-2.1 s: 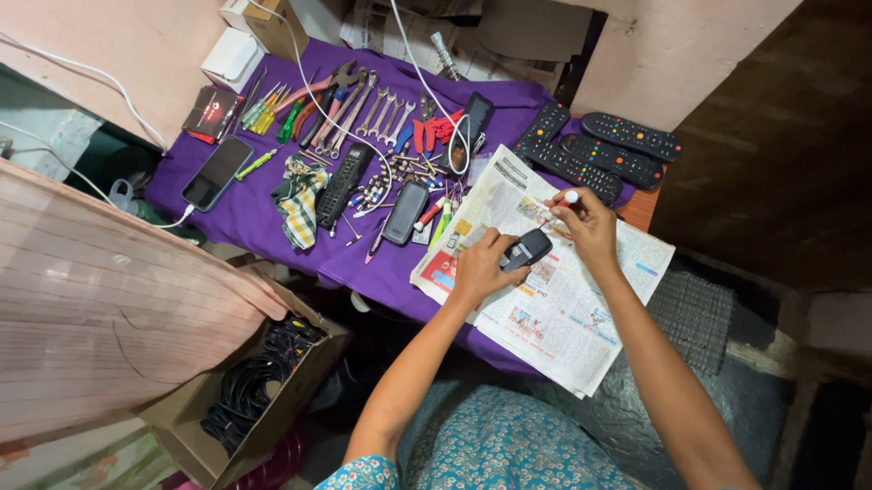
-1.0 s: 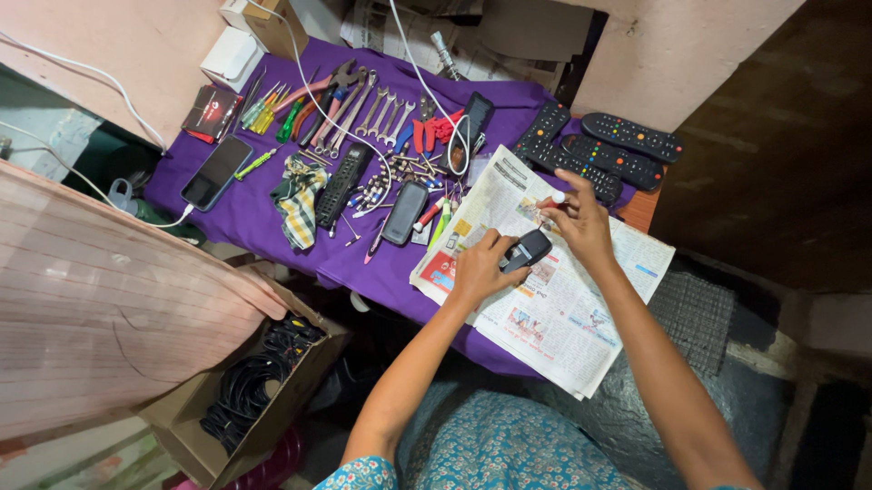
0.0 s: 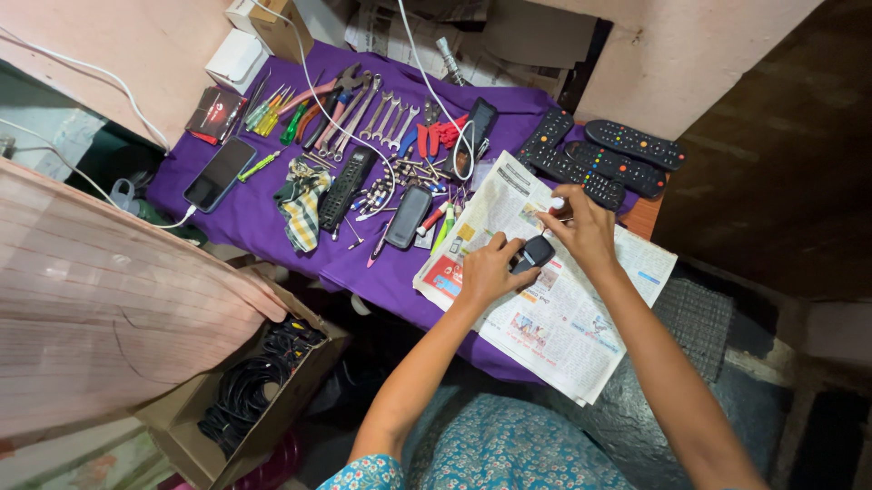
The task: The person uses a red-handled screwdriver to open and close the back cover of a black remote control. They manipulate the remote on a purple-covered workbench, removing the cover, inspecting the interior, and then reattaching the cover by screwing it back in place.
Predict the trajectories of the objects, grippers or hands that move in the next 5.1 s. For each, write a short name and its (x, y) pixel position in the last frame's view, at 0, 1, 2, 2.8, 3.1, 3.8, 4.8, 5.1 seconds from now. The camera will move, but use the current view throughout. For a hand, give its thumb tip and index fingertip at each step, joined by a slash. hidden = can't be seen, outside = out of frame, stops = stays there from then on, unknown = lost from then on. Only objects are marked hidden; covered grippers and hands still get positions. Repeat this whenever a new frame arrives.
red-handled screwdriver with white cap: (555, 211) (537, 210) (540, 219) (553, 219) stops
left hand: (537, 271)/(522, 245) (538, 273)/(522, 246) (535, 274)/(519, 247) (549, 237)/(543, 218) stops
right hand: (538, 212)/(555, 194) (527, 214)/(531, 199) (531, 213)/(531, 192) (558, 217)/(554, 187) (561, 222)/(548, 194) (542, 224)/(546, 210) stops

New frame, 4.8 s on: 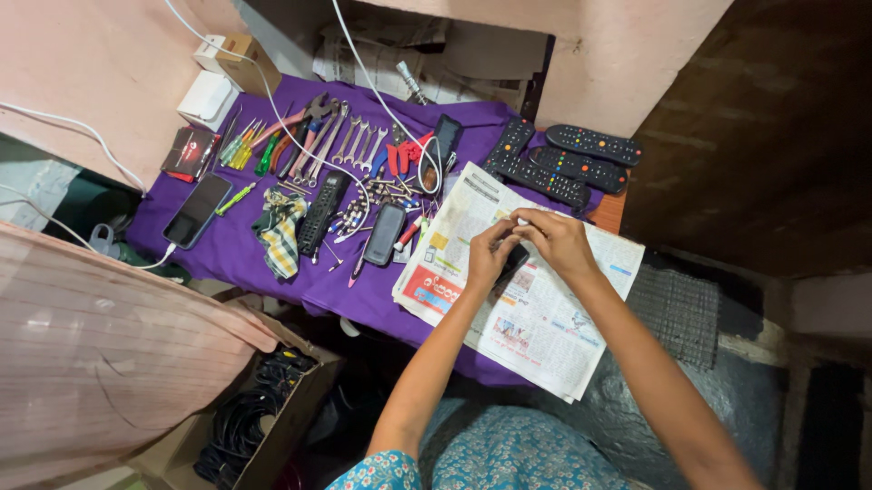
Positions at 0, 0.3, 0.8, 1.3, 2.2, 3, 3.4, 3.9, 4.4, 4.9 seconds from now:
right hand: (519, 228)/(518, 211) (515, 229)/(520, 213) (521, 233)/(520, 213) (514, 230)/(524, 213) (518, 232)/(526, 218) (506, 222)/(522, 213) (513, 216)/(501, 197) (509, 221)/(508, 209) (515, 231)/(507, 211) (522, 224)/(517, 208)

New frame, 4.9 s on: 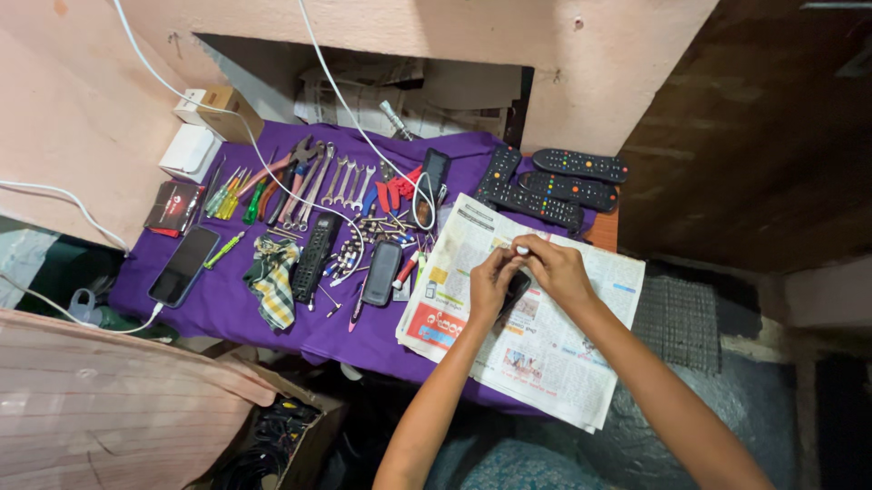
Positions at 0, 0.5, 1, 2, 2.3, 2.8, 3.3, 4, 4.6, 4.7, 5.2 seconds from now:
red-handled screwdriver with white cap: (520, 253) (521, 251) (517, 257) (528, 255) (524, 262) (526, 258) (524, 260) (523, 268) (522, 266) (525, 268) (534, 273)
left hand: (518, 262)/(517, 259) (517, 267)/(517, 256) (521, 265)/(516, 258) (521, 268)/(521, 256) (524, 269)/(524, 262) (521, 269)/(523, 259) (519, 271)/(519, 262) (525, 273)/(524, 263) (520, 274)/(520, 261) (523, 277)/(522, 266) (525, 312)/(498, 288)
right hand: (525, 258)/(518, 243) (510, 256)/(523, 243) (526, 262)/(511, 246) (516, 257)/(535, 248) (532, 268)/(524, 254) (523, 264)/(530, 247) (513, 261)/(535, 250) (524, 326)/(524, 309) (544, 276)/(546, 246) (528, 276)/(521, 256) (528, 278)/(527, 266)

